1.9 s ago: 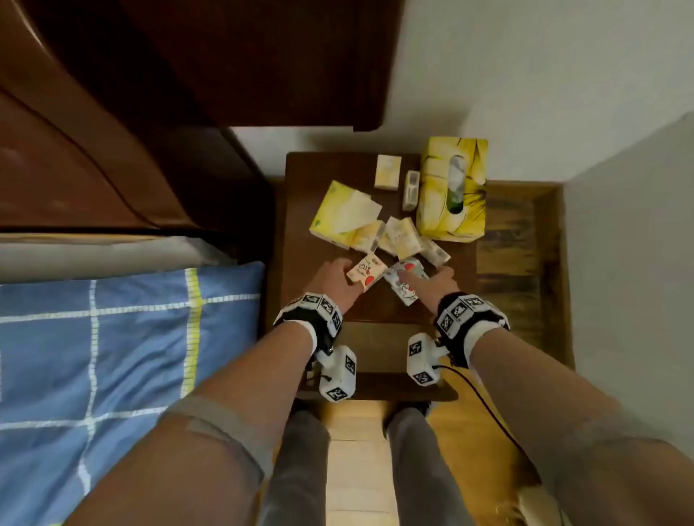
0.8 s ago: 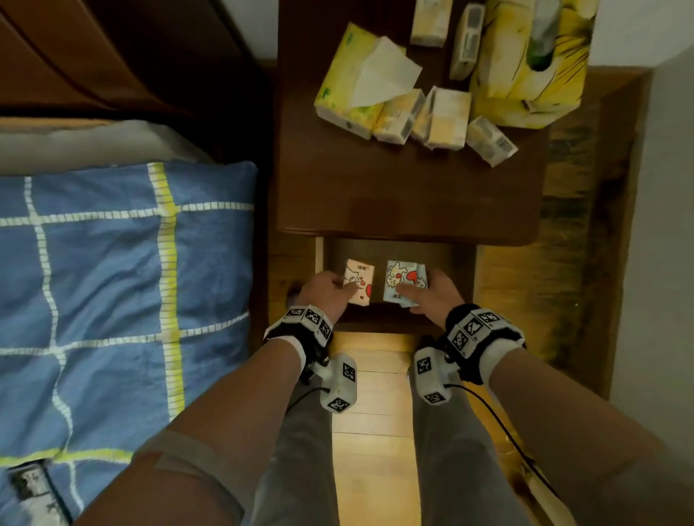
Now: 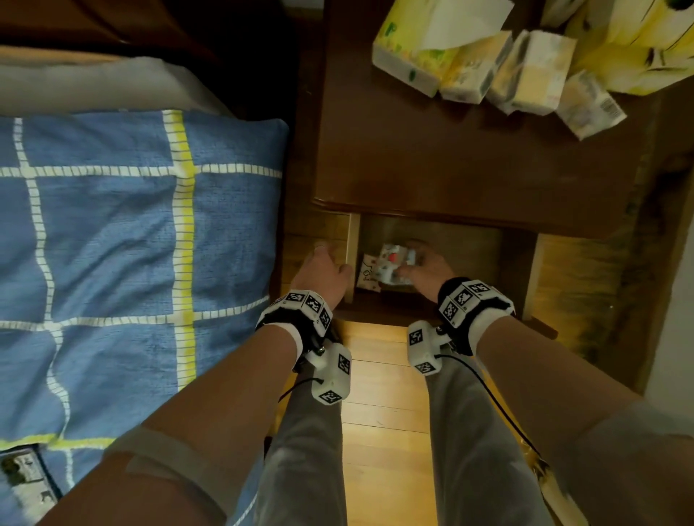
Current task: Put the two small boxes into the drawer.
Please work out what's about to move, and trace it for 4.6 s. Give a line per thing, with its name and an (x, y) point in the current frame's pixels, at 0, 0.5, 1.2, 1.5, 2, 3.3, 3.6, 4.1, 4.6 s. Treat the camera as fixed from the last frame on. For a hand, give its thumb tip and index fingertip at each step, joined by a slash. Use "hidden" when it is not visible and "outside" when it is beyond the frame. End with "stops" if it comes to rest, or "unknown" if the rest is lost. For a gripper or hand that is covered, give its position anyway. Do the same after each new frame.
pair of light blue cartoon pocket tissue packs: (395, 265) (399, 279) (384, 269) (374, 276) (385, 275) (377, 279) stops
small yellow pocket tissue pack: (476, 67) (476, 67) (476, 67) (476, 67) (476, 67) hidden (430, 167) (406, 169) (398, 166)
pair of small yellow pocket tissue packs: (536, 72) (536, 72) (536, 72) (536, 72) (536, 72) (499, 129) (503, 156) (518, 154) (505, 148)
left hand: (347, 265)/(334, 247) (350, 261)/(341, 242) (357, 258)/(347, 238) (353, 262)/(347, 238) (357, 260)/(351, 241) (443, 132)/(491, 76) (419, 195)/(429, 132) (419, 201)/(408, 130) (401, 202)/(386, 130)
right hand: (397, 272)/(405, 247) (396, 259)/(404, 238) (387, 265)/(384, 247) (375, 260)/(376, 253) (404, 268)/(406, 269) (500, 170)/(519, 95) (502, 199)/(502, 125) (509, 195)/(546, 107) (496, 160)/(547, 93)

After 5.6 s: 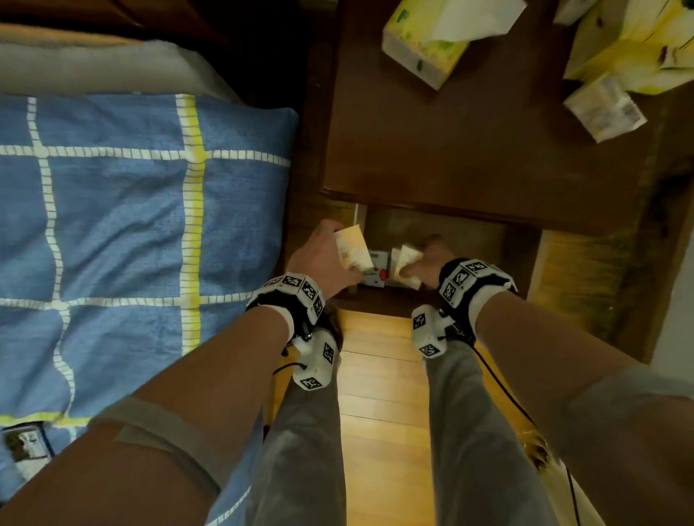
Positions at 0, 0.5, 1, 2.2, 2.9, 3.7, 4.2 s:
small yellow pocket tissue pack: (354, 248) (352, 239) (348, 239) (341, 235) (382, 232) (408, 230) (408, 233)
pair of small yellow pocket tissue packs: (406, 266) (407, 262) (380, 230) (380, 229) (403, 271) stops
left hand: (363, 277)/(342, 229) (357, 266)/(343, 222) (356, 265)/(338, 221) (349, 263)/(332, 218) (384, 259)/(380, 215) (363, 244)/(351, 213) (363, 243)/(350, 212)
right hand: (402, 274)/(425, 249) (402, 262)/(418, 244) (384, 240)/(388, 220) (399, 235)/(400, 229) (390, 232)/(396, 232) (411, 241)/(423, 227) (415, 260)/(423, 251)

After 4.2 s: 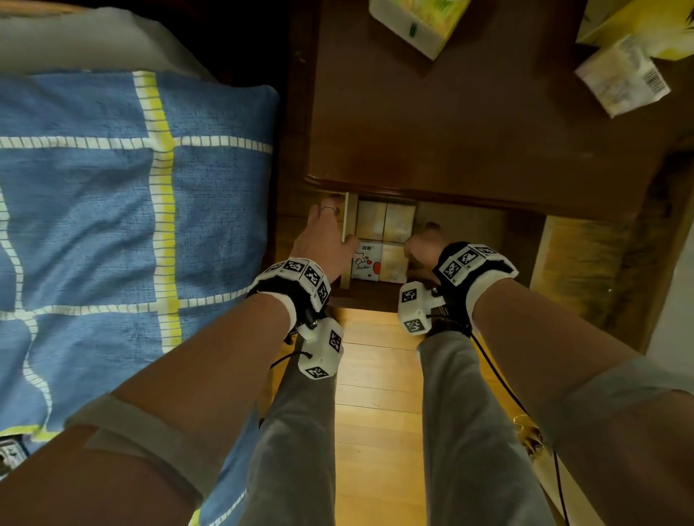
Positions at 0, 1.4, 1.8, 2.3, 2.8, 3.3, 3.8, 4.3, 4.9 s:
pale yellow pocket tissue pack with barcode: (622, 76) (453, 90) outside (418, 3) (393, 36) (393, 169) (402, 173) (354, 204) (311, 235)
two yellow and white pocket tissue packs: outside outside outside outside (524, 89) (528, 135) (537, 134) (425, 236) (376, 217)
left hand: (354, 237)/(340, 203) (461, 15)/(456, 19) outside outside (381, 2)/outside (379, 154)/(376, 145) (385, 167)/(385, 150) (338, 187)/(335, 180) (291, 225)/(289, 217)
right hand: (411, 251)/(419, 241) (548, 12)/outside outside outside (519, 123)/(506, 63) (552, 154)/(587, 92) (536, 170)/(594, 89) (424, 274)/(440, 206) (375, 245)/(385, 197)

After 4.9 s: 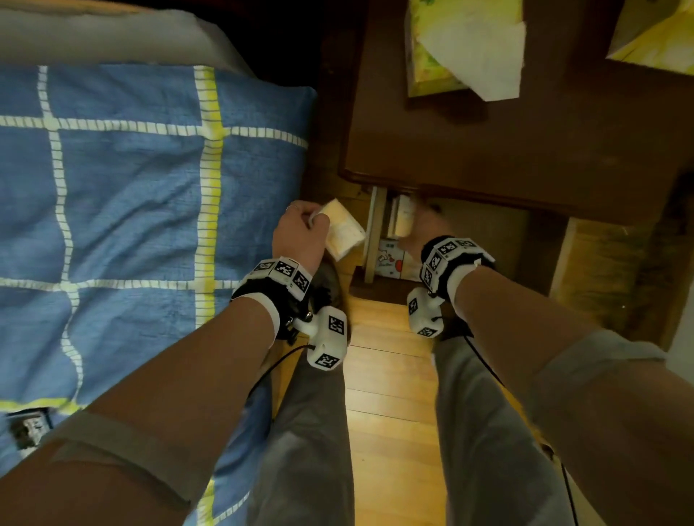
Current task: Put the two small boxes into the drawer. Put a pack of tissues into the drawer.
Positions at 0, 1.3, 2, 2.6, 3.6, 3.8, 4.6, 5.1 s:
pale yellow pocket tissue pack with barcode: (339, 229) (357, 224) (474, 242) (482, 250) (443, 261) stops
two yellow and white pocket tissue packs: (401, 216) (399, 220) (421, 220) stops
yellow-green soft tissue pack: (464, 46) (464, 46) (464, 46) (464, 46) (464, 46) (464, 46) (499, 49) (475, 159)
left hand: (324, 215)/(322, 209) (340, 208)/(340, 201) (407, 219)/(416, 211) (385, 222)/(369, 205) (389, 218)/(372, 203) (391, 171)/(389, 176) (412, 78)/(424, 19) (396, 124)/(409, 115)
right hand: (400, 242)/(410, 197) (415, 237)/(403, 199) (474, 258)/(487, 263) (484, 264)/(517, 241) (460, 257)/(455, 240) (471, 223)/(462, 227) (516, 68)/(583, 58) (494, 131)/(565, 109)

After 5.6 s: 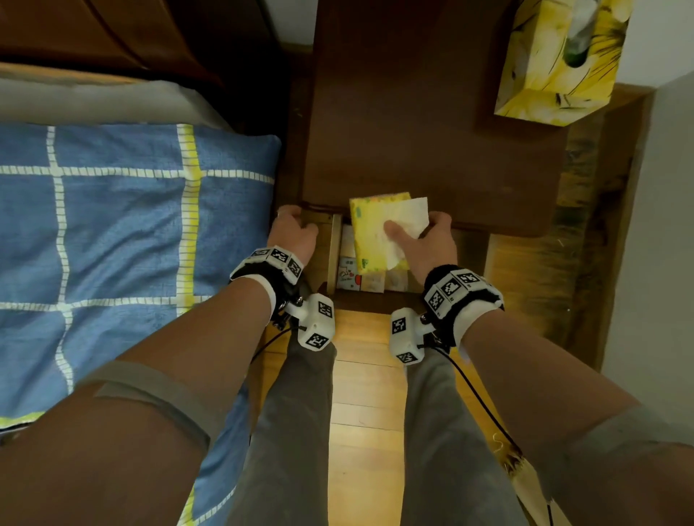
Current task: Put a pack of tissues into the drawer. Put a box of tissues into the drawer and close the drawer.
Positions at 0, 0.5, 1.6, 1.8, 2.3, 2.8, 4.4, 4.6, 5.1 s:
yellow-green soft tissue pack: (387, 231) (368, 251) (375, 259) stops
yellow floral tissue box: (564, 56) (564, 56) (564, 56) (564, 56) (539, 60) (498, 152) (453, 266) stops
left hand: (309, 226)/(299, 208) (316, 258)/(315, 248) (391, 176)/(391, 187) (470, 115)/(459, 108) (514, 97)/(493, 69) (509, 180)/(490, 191) (422, 273)/(424, 273) (436, 285)/(433, 287) (436, 278)/(428, 264)
right hand: (389, 222)/(421, 220) (370, 245)/(389, 259) (434, 207)/(432, 229) (581, 128)/(583, 144) (575, 87)/(562, 93) (537, 184)/(561, 177) (476, 252)/(481, 284) (473, 269)/(486, 279) (492, 298)/(523, 304)

